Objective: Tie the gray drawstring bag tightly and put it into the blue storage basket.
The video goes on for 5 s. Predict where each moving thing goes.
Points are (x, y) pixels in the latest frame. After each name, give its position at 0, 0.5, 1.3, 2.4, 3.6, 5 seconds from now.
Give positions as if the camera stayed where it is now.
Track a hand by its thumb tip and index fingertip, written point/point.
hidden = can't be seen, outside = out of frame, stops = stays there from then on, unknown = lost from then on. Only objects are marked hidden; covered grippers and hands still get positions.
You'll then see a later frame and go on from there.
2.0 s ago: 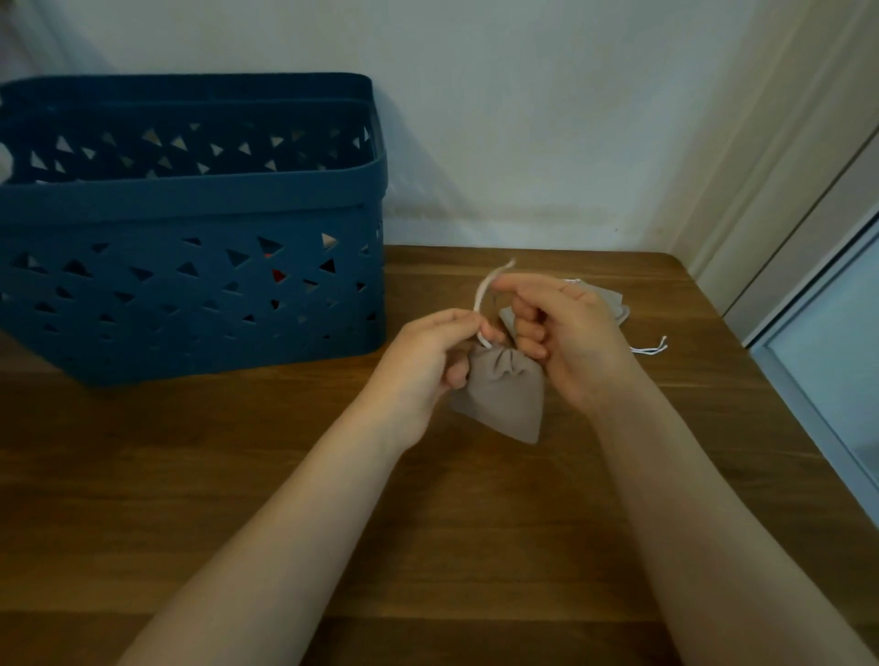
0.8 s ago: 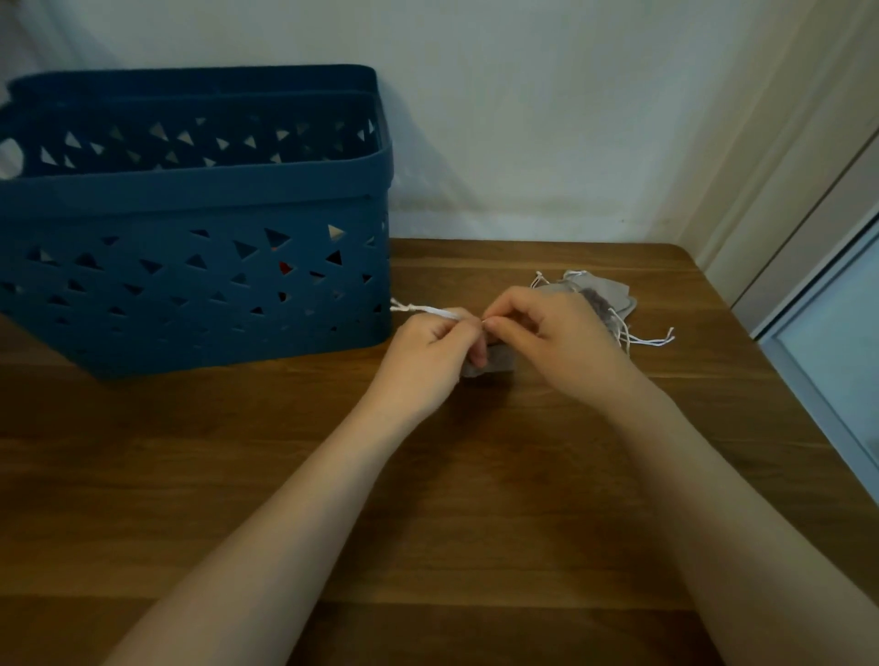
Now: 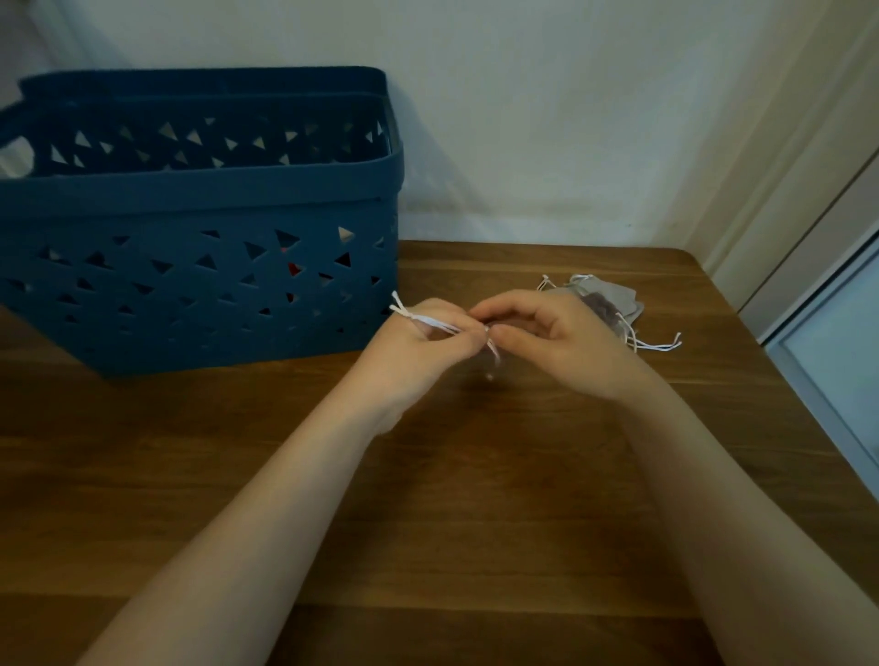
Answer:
gray drawstring bag: hidden hidden (475, 378) (487, 371) (478, 410) (469, 399)
left hand: (485, 333)/(499, 336) (476, 327)/(479, 328) (472, 311)/(476, 297) (487, 289)/(487, 305) (505, 347)/(502, 376) (488, 340)/(496, 344)
right hand: (486, 330)/(460, 310) (480, 332)/(479, 329) (507, 308)/(505, 319) (483, 317)/(469, 326) (498, 279)/(476, 274) (485, 328)/(484, 322)

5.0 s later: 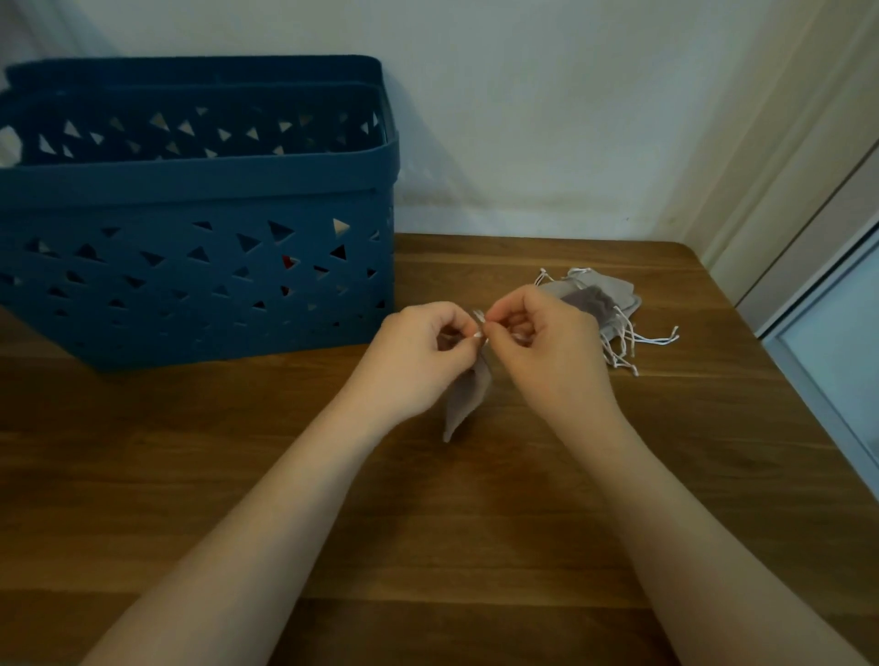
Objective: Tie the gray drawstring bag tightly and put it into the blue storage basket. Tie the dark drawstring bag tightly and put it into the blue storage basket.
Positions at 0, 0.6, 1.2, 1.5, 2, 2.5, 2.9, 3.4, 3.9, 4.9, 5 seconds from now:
gray drawstring bag: (466, 393) (465, 383) (471, 376) (471, 376) (490, 353) (489, 315) (507, 383) (466, 325) (374, 129) hidden hidden
dark drawstring bag: (591, 305) (591, 305) (591, 305) (591, 305) (591, 305) (591, 305) (591, 305) (591, 305) (580, 309) stops
left hand: (485, 334)/(493, 338) (474, 321)/(479, 320) (470, 327)/(476, 328) (471, 316)/(477, 322) (478, 313)/(484, 304) (460, 312)/(464, 318) (462, 329)/(476, 339) (443, 262)/(459, 282) (330, 126)/(338, 133) (490, 286)/(497, 279) (490, 296)/(500, 289)
right hand: (481, 322)/(480, 316) (478, 319)/(464, 311) (479, 325)/(468, 320) (488, 322)/(485, 325) (486, 308)/(481, 321) (501, 308)/(513, 292) (497, 320)/(503, 312) (467, 275)/(445, 260) (399, 84)/(416, 33) (588, 307)/(586, 291) (588, 324)/(598, 297)

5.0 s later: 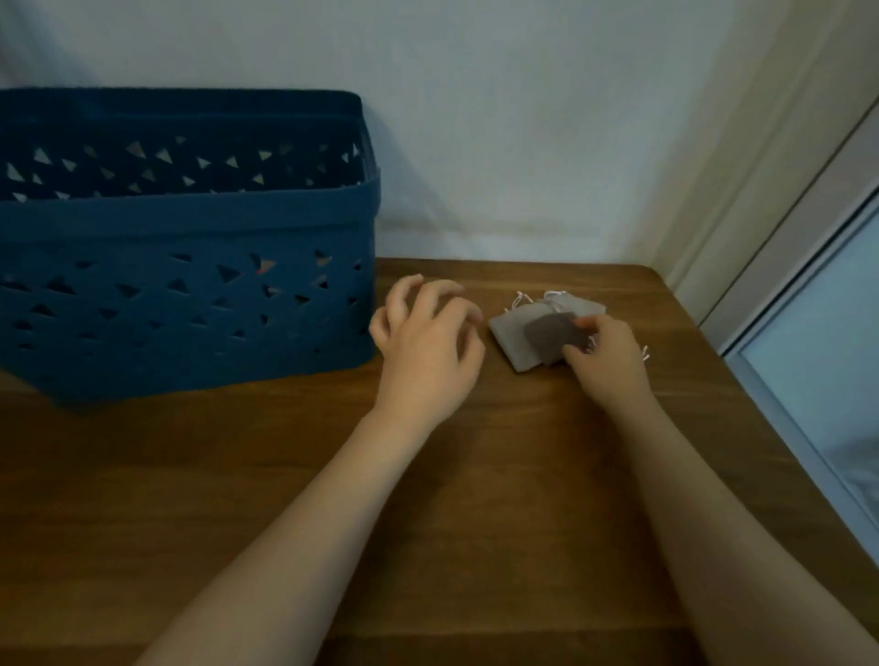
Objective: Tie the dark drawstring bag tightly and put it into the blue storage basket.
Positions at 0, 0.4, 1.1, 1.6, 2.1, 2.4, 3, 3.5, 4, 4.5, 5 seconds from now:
dark drawstring bag: (552, 336) (540, 329) (464, 380) (486, 386) (504, 348) (521, 389) (460, 441) (483, 428) (468, 421) (473, 450) (480, 415)
left hand: (471, 324)/(480, 317) (473, 341)/(489, 328) (457, 339)/(471, 351) (441, 341)/(444, 355) (460, 354)/(455, 389) (439, 335)/(436, 366) (447, 331)/(457, 353) (481, 366)/(496, 380) (448, 348)/(461, 375) (482, 378)/(483, 413) (459, 350)/(466, 392)
right hand: (565, 347)/(573, 321) (560, 330)/(562, 321) (472, 374)/(458, 343) (529, 333)/(534, 375) (583, 309)/(578, 344) (589, 312)/(582, 340) (449, 369)/(434, 377) (492, 341)/(474, 341) (490, 348)/(471, 330) (460, 358)/(447, 323) (471, 365)/(463, 359)

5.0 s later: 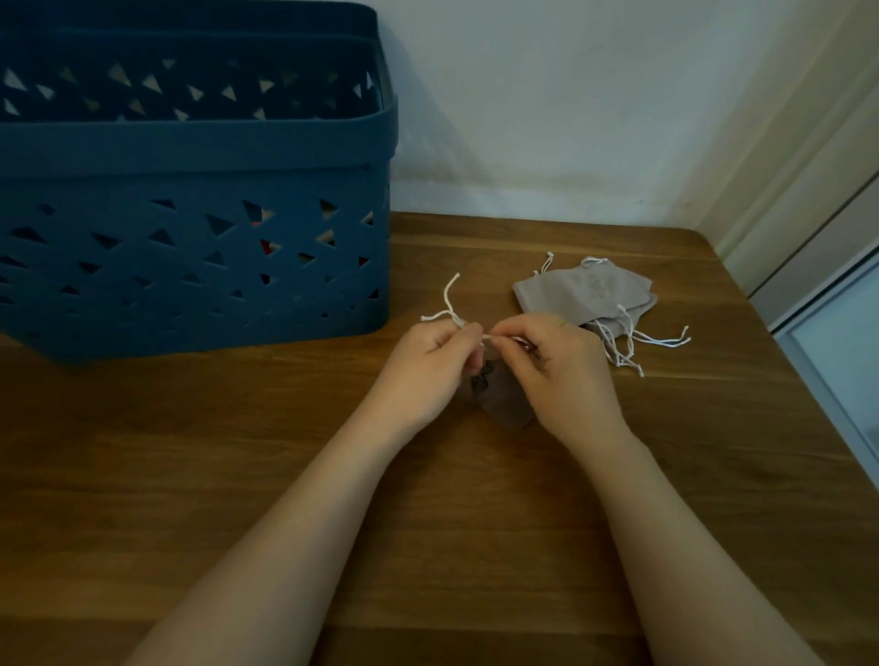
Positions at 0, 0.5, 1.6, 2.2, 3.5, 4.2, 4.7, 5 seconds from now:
dark drawstring bag: (501, 394) (498, 338) (477, 390) (505, 405) (483, 373) (508, 376) (516, 412) (505, 396)
left hand: (481, 320)/(487, 367) (483, 325)/(496, 345) (487, 333)/(491, 331) (493, 341)/(493, 340) (490, 314)/(505, 318) (488, 321)/(511, 330) (508, 340)/(525, 360) (491, 328)/(505, 365)
right hand: (493, 337)/(484, 330) (499, 324)/(477, 330) (488, 345)/(475, 321) (532, 331)/(521, 352) (487, 327)/(480, 350) (523, 311)/(503, 307) (512, 316)/(489, 317) (494, 326)/(484, 313)

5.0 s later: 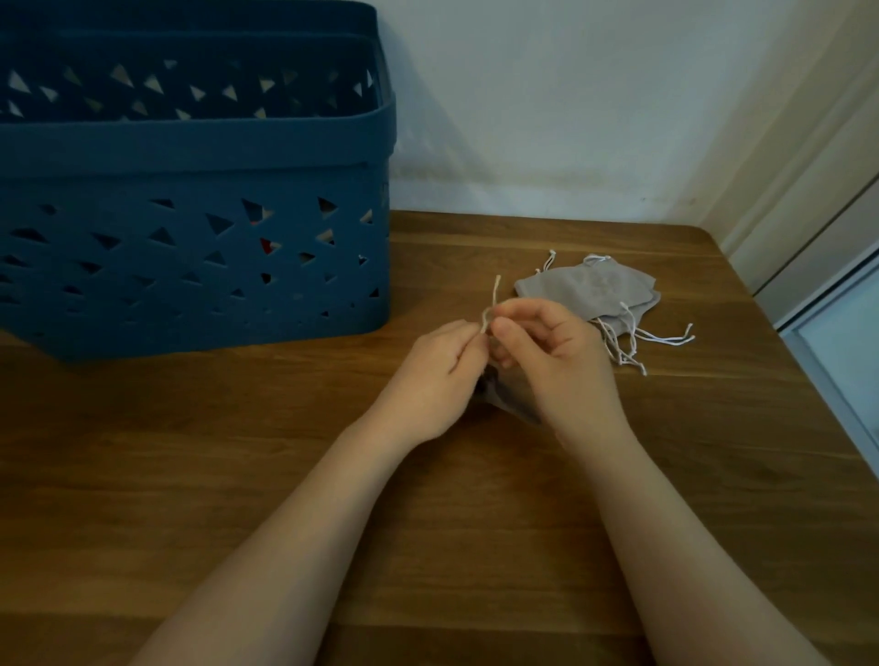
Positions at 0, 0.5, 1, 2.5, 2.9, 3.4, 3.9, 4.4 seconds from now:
dark drawstring bag: (505, 394) (481, 374) (503, 364) (501, 370) (505, 367) (501, 359) (507, 372) (500, 378)
left hand: (492, 326)/(506, 363) (475, 312)/(489, 351) (497, 337)/(513, 340) (491, 327)/(504, 318) (492, 330)/(497, 327) (471, 312)/(484, 322) (501, 323)/(513, 312) (509, 327)/(510, 330)
right hand: (494, 324)/(484, 311) (480, 333)/(473, 320) (498, 329)/(488, 330) (502, 330)/(484, 332) (503, 331)/(491, 326) (494, 319)/(493, 318) (502, 323)/(492, 328) (510, 318)/(518, 323)

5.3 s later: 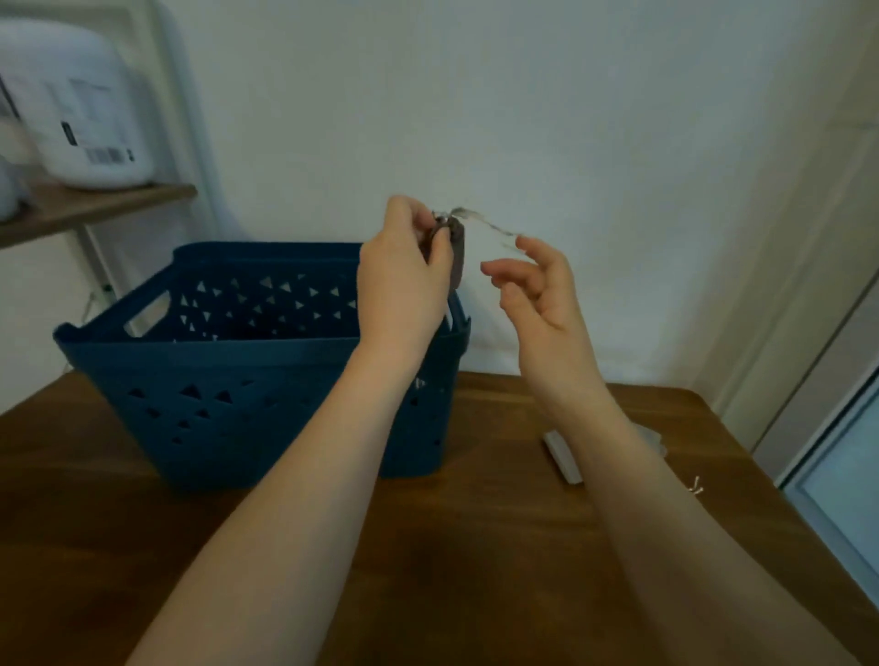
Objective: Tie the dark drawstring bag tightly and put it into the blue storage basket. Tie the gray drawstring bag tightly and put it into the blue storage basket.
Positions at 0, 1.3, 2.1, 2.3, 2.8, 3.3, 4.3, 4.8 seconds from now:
gray drawstring bag: (567, 456) (601, 446) (526, 457) (529, 447) (544, 471) (544, 464) (531, 496) (534, 494)
left hand: (443, 221)/(434, 220) (551, 470)/(578, 454) (505, 421)/(510, 424) (503, 422)/(511, 433) (499, 445)/(496, 477) (467, 420)/(491, 434) (541, 469)/(526, 426) (514, 455)/(525, 465)
right hand: (503, 282)/(509, 238) (612, 454)/(605, 446) (542, 453)/(534, 454) (550, 445)/(545, 453) (573, 449)/(602, 492) (605, 427)/(597, 445) (535, 448)/(519, 460) (556, 458)/(535, 437)

